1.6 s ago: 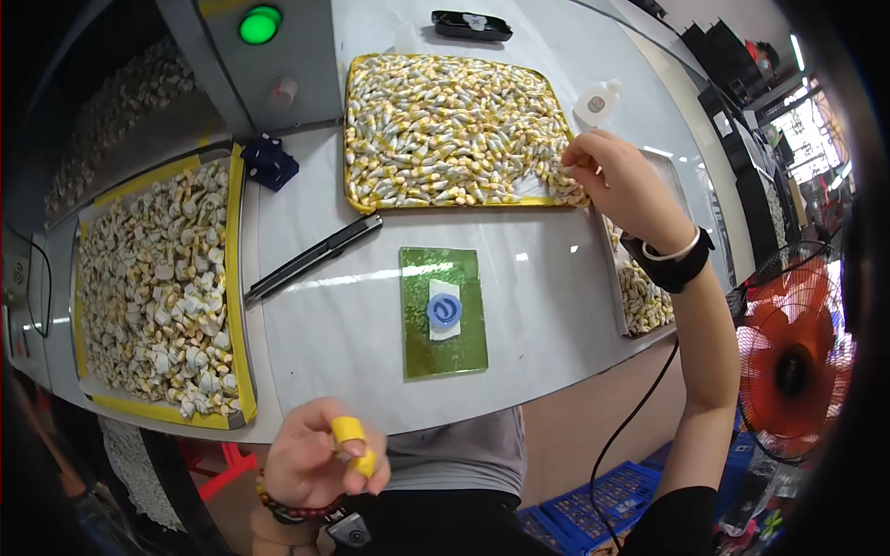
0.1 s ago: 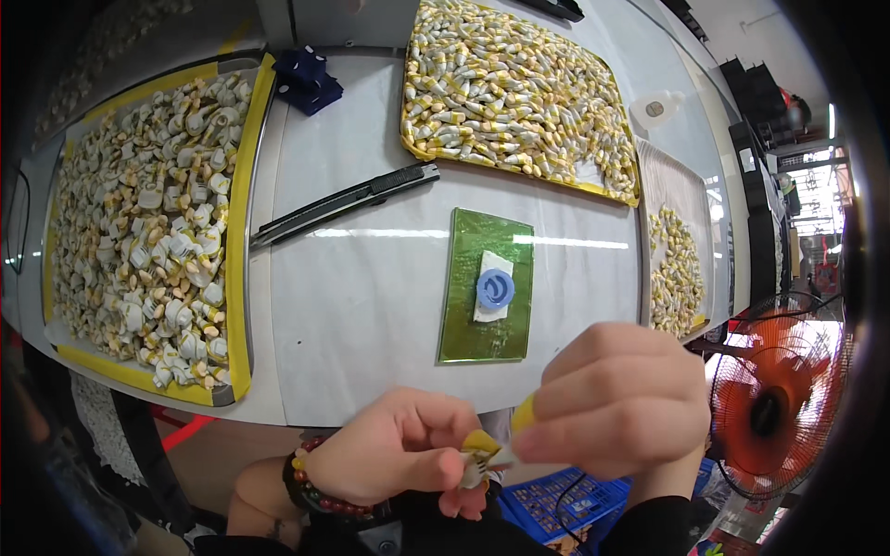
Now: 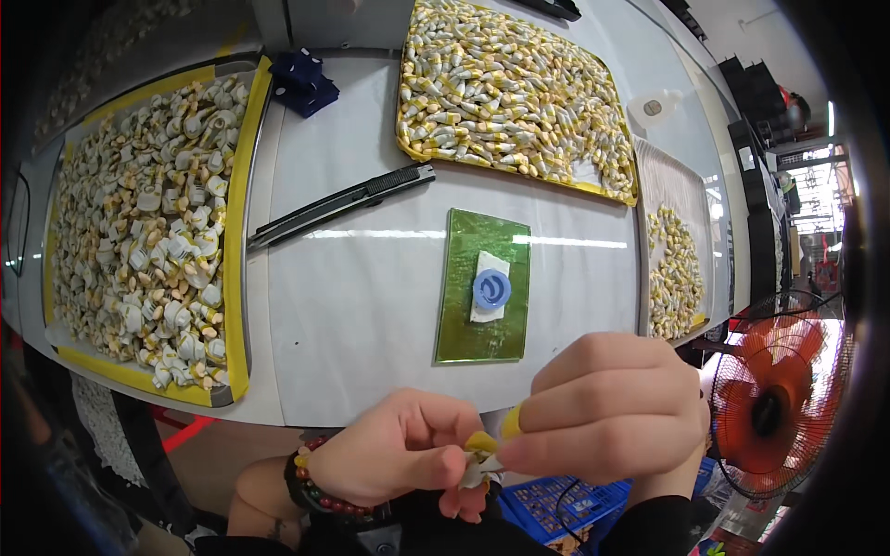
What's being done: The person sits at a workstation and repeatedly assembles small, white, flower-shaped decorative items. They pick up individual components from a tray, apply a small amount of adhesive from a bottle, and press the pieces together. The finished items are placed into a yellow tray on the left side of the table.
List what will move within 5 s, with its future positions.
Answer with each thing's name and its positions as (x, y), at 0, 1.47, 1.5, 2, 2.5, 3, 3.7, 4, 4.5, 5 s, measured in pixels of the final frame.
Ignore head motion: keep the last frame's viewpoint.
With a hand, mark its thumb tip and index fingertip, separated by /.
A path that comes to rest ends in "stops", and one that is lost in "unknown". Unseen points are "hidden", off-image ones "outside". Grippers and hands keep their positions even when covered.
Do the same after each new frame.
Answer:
white figurine body: (474, 468) (485, 455) (484, 457) (448, 474) (433, 475) (431, 480) (432, 489) (440, 485) (469, 491) (478, 495)
white and yellow figurine limb: (494, 463) (510, 464) (509, 466) (465, 493) (452, 493) (453, 501) (458, 510) (471, 497) (500, 500) (503, 503)
left hand: (445, 461)/(478, 472) (497, 483)/(492, 428) (498, 482)/(492, 432) (462, 508)/(458, 446) (443, 513)/(443, 449) (440, 518)/(441, 455) (441, 521)/(444, 460) (463, 522)/(438, 462) (480, 500)/(468, 468) (488, 510)/(487, 475)
right hand: (522, 458)/(512, 447) (539, 457)/(530, 452) (542, 462)/(533, 457) (729, 243)/(737, 218) (668, 241)/(668, 230) (667, 256)/(664, 246) (543, 330)/(539, 311) (536, 375)/(534, 360) (506, 468)/(527, 467) (501, 467)/(533, 471)

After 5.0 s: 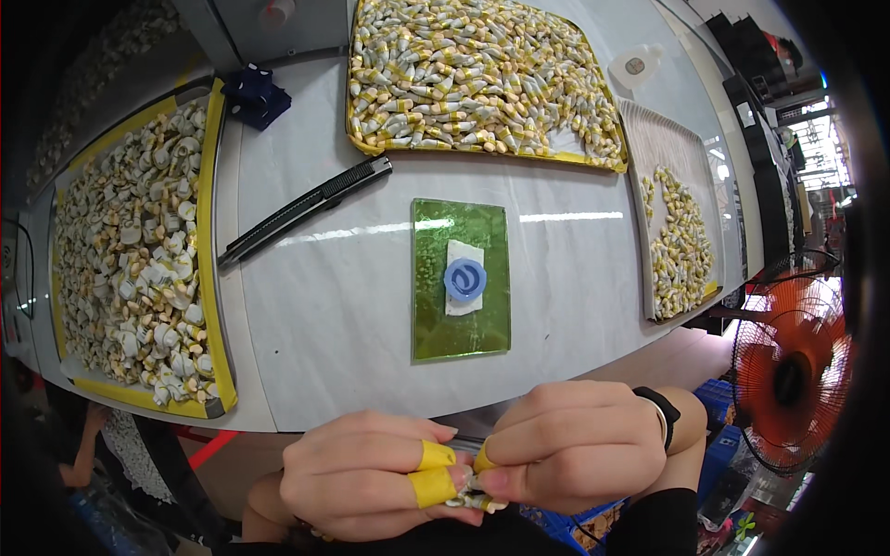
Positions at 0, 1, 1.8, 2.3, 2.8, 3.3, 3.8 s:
white figurine body: (459, 496) (460, 479) (470, 482) (476, 492) (473, 474) (483, 478) (489, 480)
white and yellow figurine limb: (474, 482) (458, 484) (474, 479) (493, 483) (489, 473) (475, 479) (482, 479)
left hand: (475, 510)/(462, 478) (458, 509)/(470, 471) (464, 509)/(483, 467) (473, 527)/(482, 473) (477, 508)/(492, 448) (488, 502)/(494, 453) (493, 504)/(497, 458)
right hand: (480, 467)/(514, 472) (493, 494)/(481, 476) (509, 490)/(497, 467) (509, 499)/(501, 478) (508, 488)/(500, 466) (499, 483)/(504, 491) (514, 470)/(508, 487)

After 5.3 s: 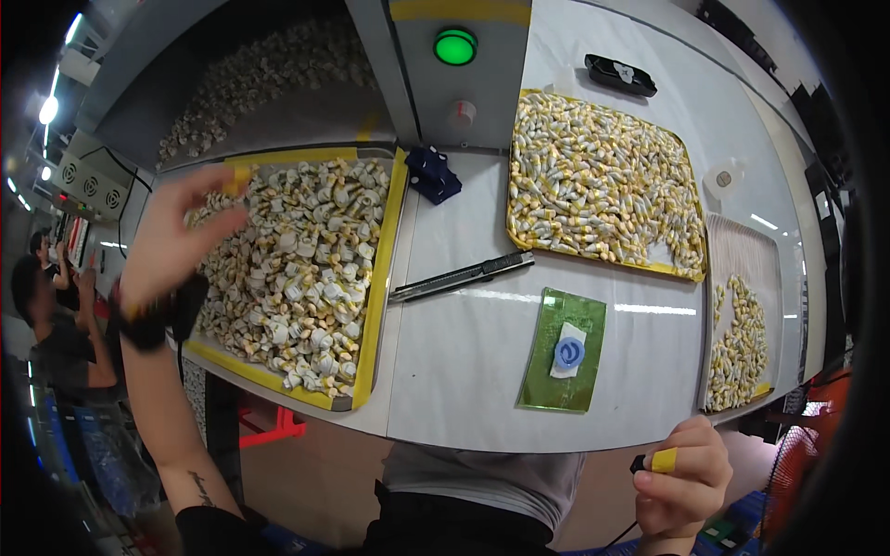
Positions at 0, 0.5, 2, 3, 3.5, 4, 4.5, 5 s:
white figurine body: hidden hidden (499, 482) (524, 489) (531, 508) (536, 481) (534, 493) (504, 472)
white and yellow figurine limb: hidden hidden hidden (536, 471) (541, 480) (546, 489) (555, 504) (505, 489)
left hand: (241, 209)/(239, 172) (322, 85)/(324, 67) (473, 500)/(514, 464) (513, 462)/(538, 488) (526, 478)/(537, 502) (530, 505)/(547, 467) (529, 517)/(543, 470) (490, 497)/(511, 451)
right hand: (634, 488)/(638, 483) (673, 474)/(675, 471) (596, 365)/(590, 351) (559, 476)/(548, 470) (567, 492)/(554, 481) (578, 495)/(562, 483) (620, 504)/(612, 495) (742, 323)/(741, 313)

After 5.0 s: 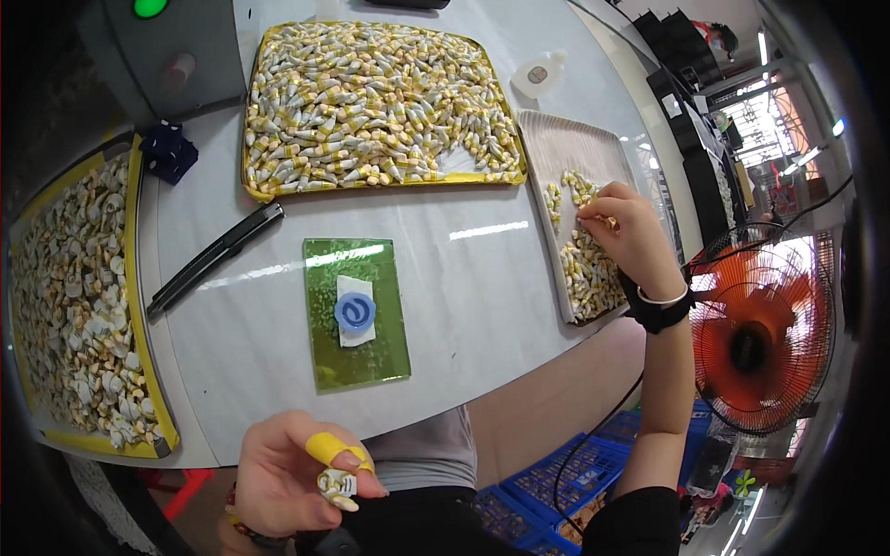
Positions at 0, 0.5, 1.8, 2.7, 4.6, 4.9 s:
white figurine body: (335, 484) (323, 494) (316, 507) (363, 514) (365, 512) (384, 517)
white and yellow figurine limb: (346, 503) (337, 515) (343, 529) (392, 528) (393, 530) (410, 534)
white and yellow figurine limb: hidden (463, 305) (373, 387) (377, 504) (375, 521) (397, 525)
left hand: (333, 519)/(332, 455) (315, 535)/(329, 468) outside/(311, 490) (385, 525)/(364, 486) (378, 522)/(373, 484) (391, 527)/(389, 493)
right hand: (593, 221)/(588, 211) (487, 300)/(481, 288) (406, 393)/(385, 382) (412, 498)/(398, 501) (391, 519)/(375, 505) (403, 528)/(393, 509)

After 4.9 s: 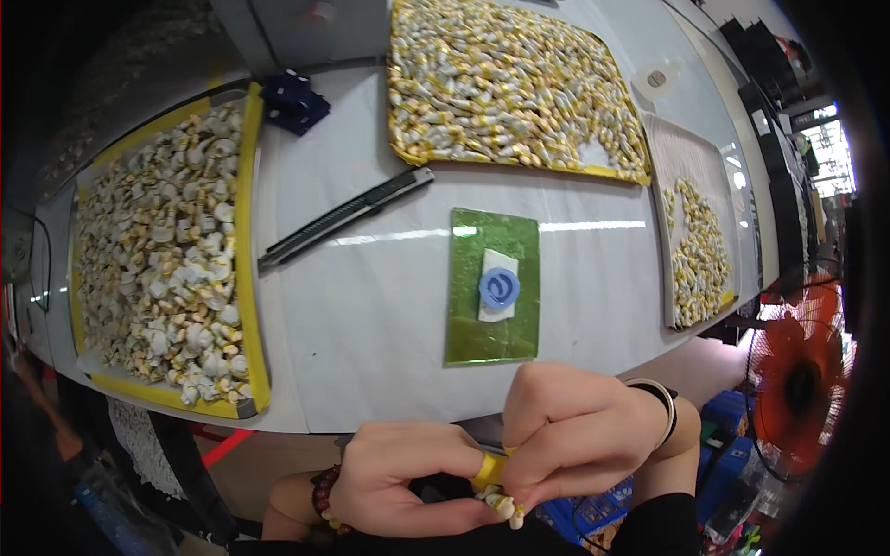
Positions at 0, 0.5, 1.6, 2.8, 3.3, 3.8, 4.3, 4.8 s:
white figurine body: hidden hidden (416, 548) (445, 475) (468, 456) (481, 476) (486, 480) (491, 473)
white and yellow figurine limb: hidden hidden hidden hidden (529, 455) (487, 463) (497, 468) (507, 472)
left hand: (491, 509)/(504, 474) (109, 177)/(111, 134) outside/(433, 545) (430, 514)/(447, 450) (430, 475)/(473, 427) (451, 460)/(489, 455) (464, 458)/(487, 464) unknown
right hand: (513, 510)/(510, 490) (570, 475)/(598, 441) (624, 163)/(617, 156) (552, 309)/(533, 291) (548, 424)/(544, 436) (536, 466)/(509, 461) (532, 455)/(509, 453) (544, 465)/(524, 460)

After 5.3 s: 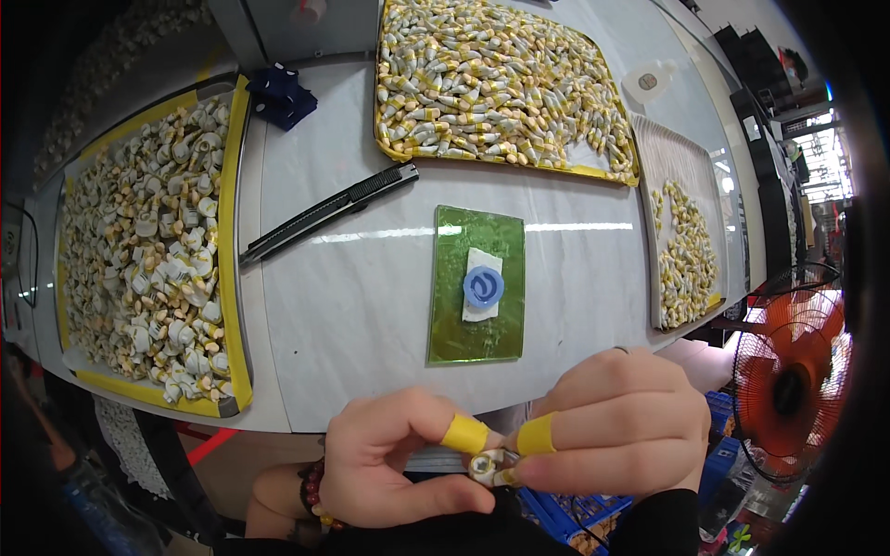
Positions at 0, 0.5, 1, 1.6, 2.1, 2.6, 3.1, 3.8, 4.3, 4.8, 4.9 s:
white figurine body: (484, 467) (444, 467) (443, 475) (443, 492) (458, 486) (478, 505) (483, 497) (466, 488) (470, 490) (477, 495) (477, 494)
white and yellow figurine limb: (505, 477) (455, 489) (457, 499) (463, 515) (488, 503) (505, 523) (510, 512) (483, 516) (492, 517) stops
white and yellow figurine limb: hidden hidden hidden hidden (506, 482) (499, 499) (505, 489) (463, 493) (474, 495) (486, 491) (484, 494)
left hand: (486, 497)/(480, 443) (452, 510)/(453, 437) (444, 515)/(455, 448) (446, 521)/(453, 464) (463, 504)/(458, 464) (481, 504)/(482, 482) (495, 494)/(487, 471) (458, 518)/(470, 479) (470, 517)/(479, 496) (482, 516)/(485, 474) (483, 514)/(486, 473)
right hand: (559, 486)/(530, 472) (710, 221)/(711, 205) (685, 226)/(687, 220) (526, 293)/(523, 283) (517, 463)/(541, 469) (527, 492)/(522, 490) (522, 491)/(524, 484) (498, 501)/(487, 489) (497, 504)/(491, 489) (505, 497)/(498, 486) (505, 497)/(498, 487)

